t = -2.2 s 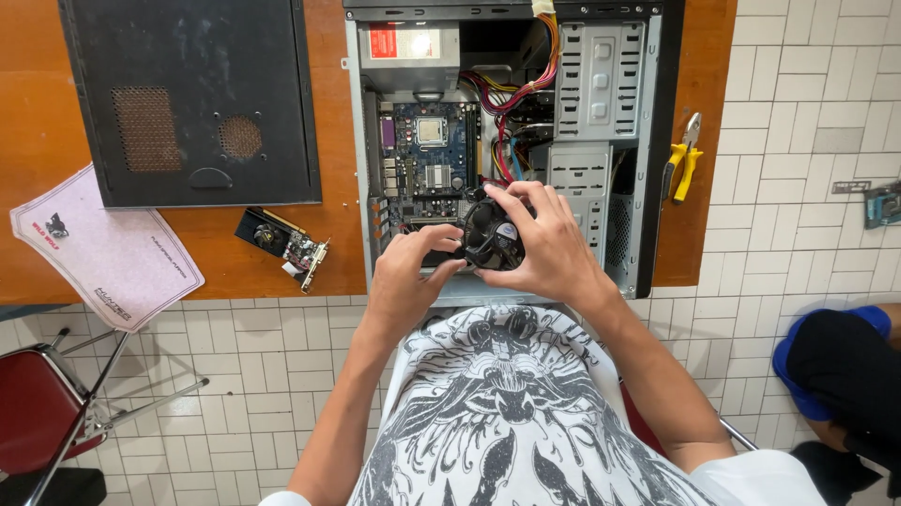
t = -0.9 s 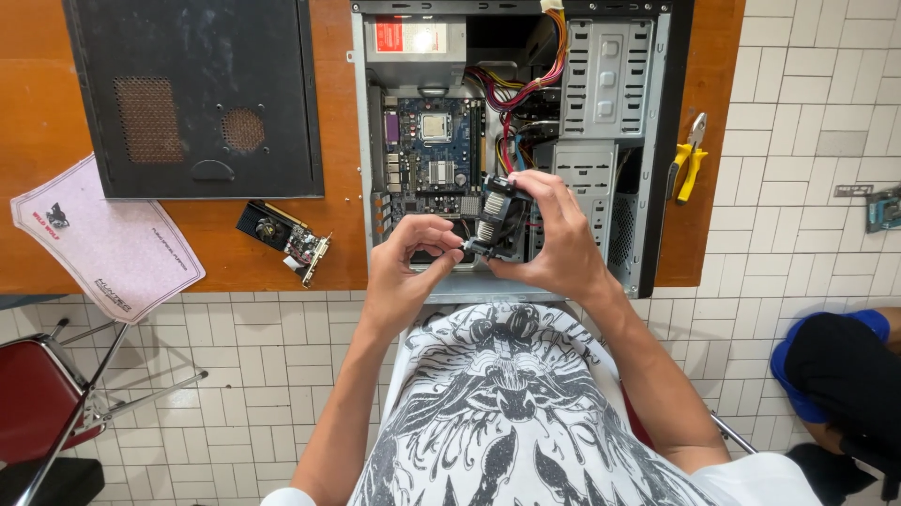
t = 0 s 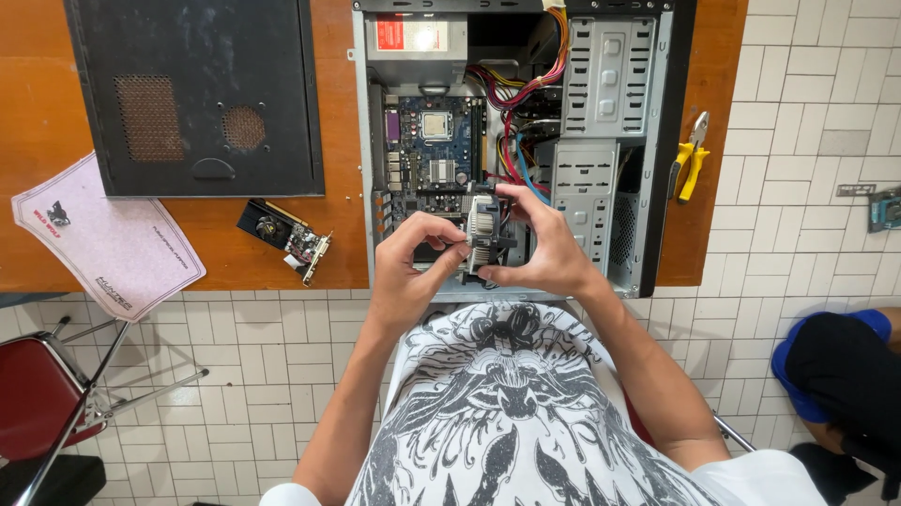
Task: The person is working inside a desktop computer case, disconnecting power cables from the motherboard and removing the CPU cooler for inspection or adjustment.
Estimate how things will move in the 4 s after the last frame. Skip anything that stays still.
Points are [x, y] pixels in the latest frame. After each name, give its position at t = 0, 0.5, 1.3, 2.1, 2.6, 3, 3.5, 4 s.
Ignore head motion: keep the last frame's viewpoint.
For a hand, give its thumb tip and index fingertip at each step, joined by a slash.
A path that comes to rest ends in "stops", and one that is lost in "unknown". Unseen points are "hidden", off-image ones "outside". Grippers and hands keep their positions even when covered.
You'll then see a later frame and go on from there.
CPU cooler with black fan and aluminium heatsink: [490, 232] [500, 237] [528, 218] [516, 215] [492, 210] [492, 207] [493, 210] [497, 220]
left hand: [468, 245]/[464, 234] [452, 222]/[445, 196] [472, 236]/[476, 226] [467, 233]/[468, 226] [461, 247]/[469, 227] [463, 257]/[470, 232] [459, 249]/[460, 219] [471, 239]/[473, 233]
right hand: [479, 279]/[489, 189] [510, 283]/[491, 190] [563, 222]/[521, 161] [529, 243]/[511, 166] [485, 257]/[507, 159] [482, 253]/[507, 154] [480, 251]/[508, 152] [477, 259]/[491, 164]

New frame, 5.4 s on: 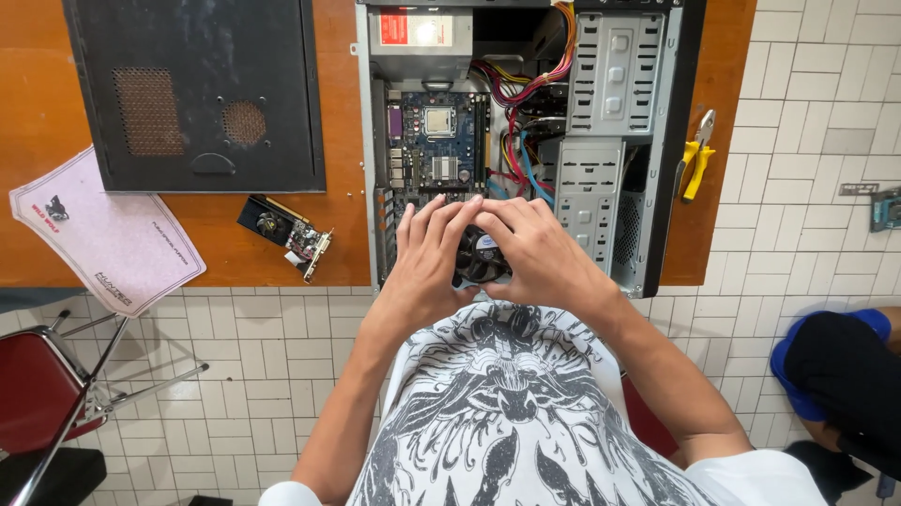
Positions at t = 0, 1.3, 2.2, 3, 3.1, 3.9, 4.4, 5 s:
CPU cooler with black fan and aluminium heatsink: [481, 249] [470, 239] [464, 235] [477, 247] [476, 248] [441, 120] [422, 118] [426, 120]
left hand: [471, 293]/[476, 199] [472, 270]/[450, 202] [466, 267]/[450, 213] [475, 282]/[473, 214] [475, 283]/[473, 212] [384, 177]/[358, 144] stops
right hand: [487, 282]/[468, 219] [509, 217]/[504, 190] [504, 239]/[499, 203] [476, 290]/[448, 197] [477, 289]/[449, 197] [440, 159]/[435, 91] [420, 156]/[416, 88] [430, 154]/[425, 94]

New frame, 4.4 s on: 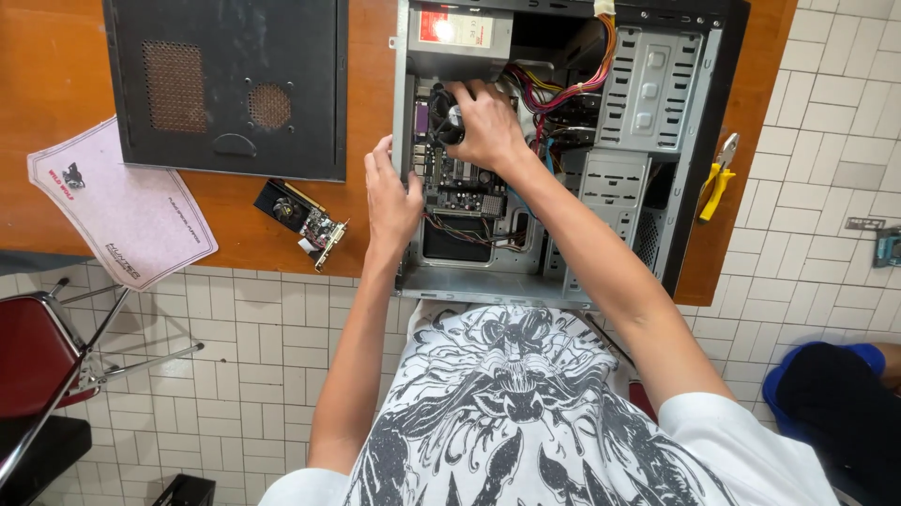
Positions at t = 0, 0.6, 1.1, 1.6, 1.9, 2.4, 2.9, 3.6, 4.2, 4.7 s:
left hand: [410, 173]/[393, 138] [411, 172]/[393, 139] [411, 171]/[393, 139] [412, 172]/[393, 138] [410, 171]/[394, 139] [449, 186]/[459, 157] [437, 126]/[445, 86] [436, 129]/[438, 88] [432, 123]/[442, 90] [434, 121]/[443, 95]
right hand: [447, 153]/[451, 86] [456, 152]/[457, 91] [457, 152]/[459, 90] [459, 151]/[460, 89] [458, 152]/[461, 91] [469, 162]/[464, 136] [500, 166]/[498, 119] [498, 160]/[490, 87] [505, 135]/[490, 90] [509, 138]/[499, 99]

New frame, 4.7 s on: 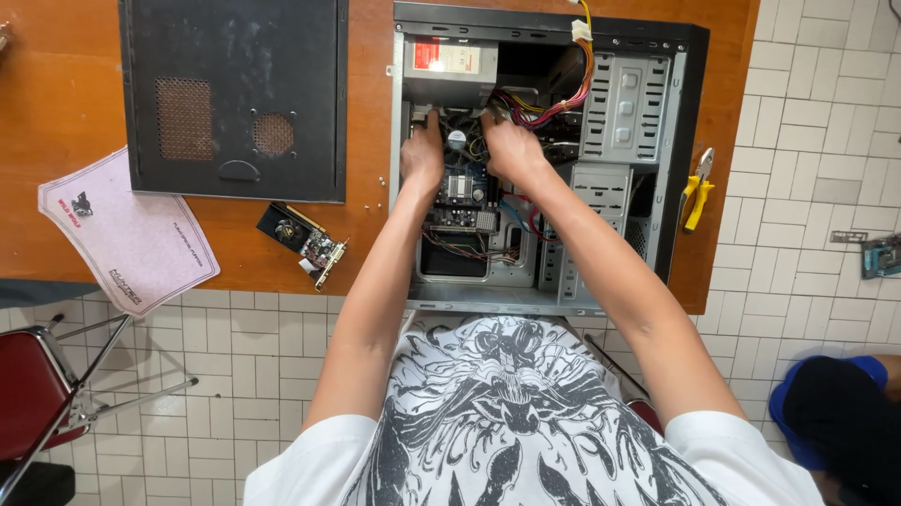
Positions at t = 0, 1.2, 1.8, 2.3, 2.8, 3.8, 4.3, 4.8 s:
left hand: [428, 143]/[436, 120] [427, 148]/[435, 117] [431, 152]/[434, 115] [431, 153]/[434, 117] [428, 153]/[434, 126] [430, 144]/[434, 120] [425, 149]/[432, 117] [459, 158]/[469, 141]
right hand: [498, 157]/[488, 122] [481, 161]/[483, 117] [484, 155]/[479, 116] [487, 156]/[482, 117] [487, 157]/[483, 120] [485, 161]/[486, 122] [484, 165]/[484, 157] [482, 169]/[482, 167]

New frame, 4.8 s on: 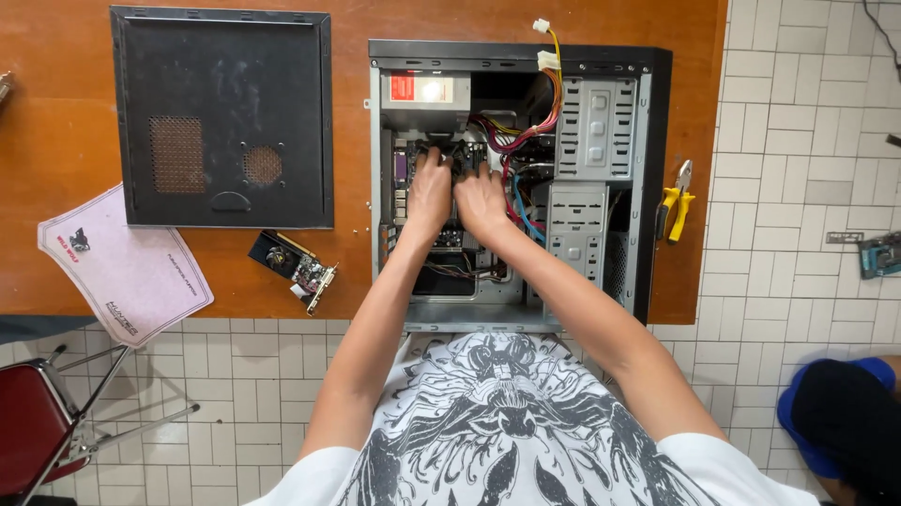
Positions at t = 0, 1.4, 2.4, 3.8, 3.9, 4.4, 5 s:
left hand: [441, 181]/[449, 164] [441, 184]/[451, 169] [496, 238]/[493, 235] [461, 158]/[457, 139] [465, 152]/[463, 139] [465, 151]/[476, 146] [467, 169]/[470, 149]
right hand: [464, 190]/[465, 188] [491, 239]/[495, 224] [594, 200]/[593, 191] [649, 164]/[653, 160] stops

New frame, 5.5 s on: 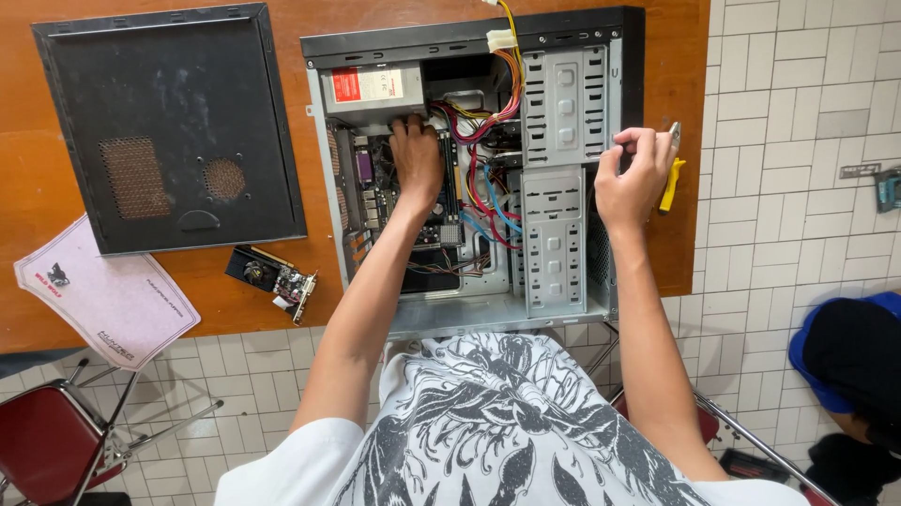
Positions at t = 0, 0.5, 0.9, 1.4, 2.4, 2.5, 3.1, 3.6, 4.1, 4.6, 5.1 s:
left hand: [435, 158]/[432, 142] [433, 159]/[432, 147] [434, 161]/[432, 149] [435, 158]/[432, 147] [432, 144]/[430, 133] [430, 141]/[431, 136] [433, 140]/[433, 137] [426, 162]/[429, 149] [338, 217]/[322, 179] [339, 220]/[325, 183] [345, 212]/[343, 178]

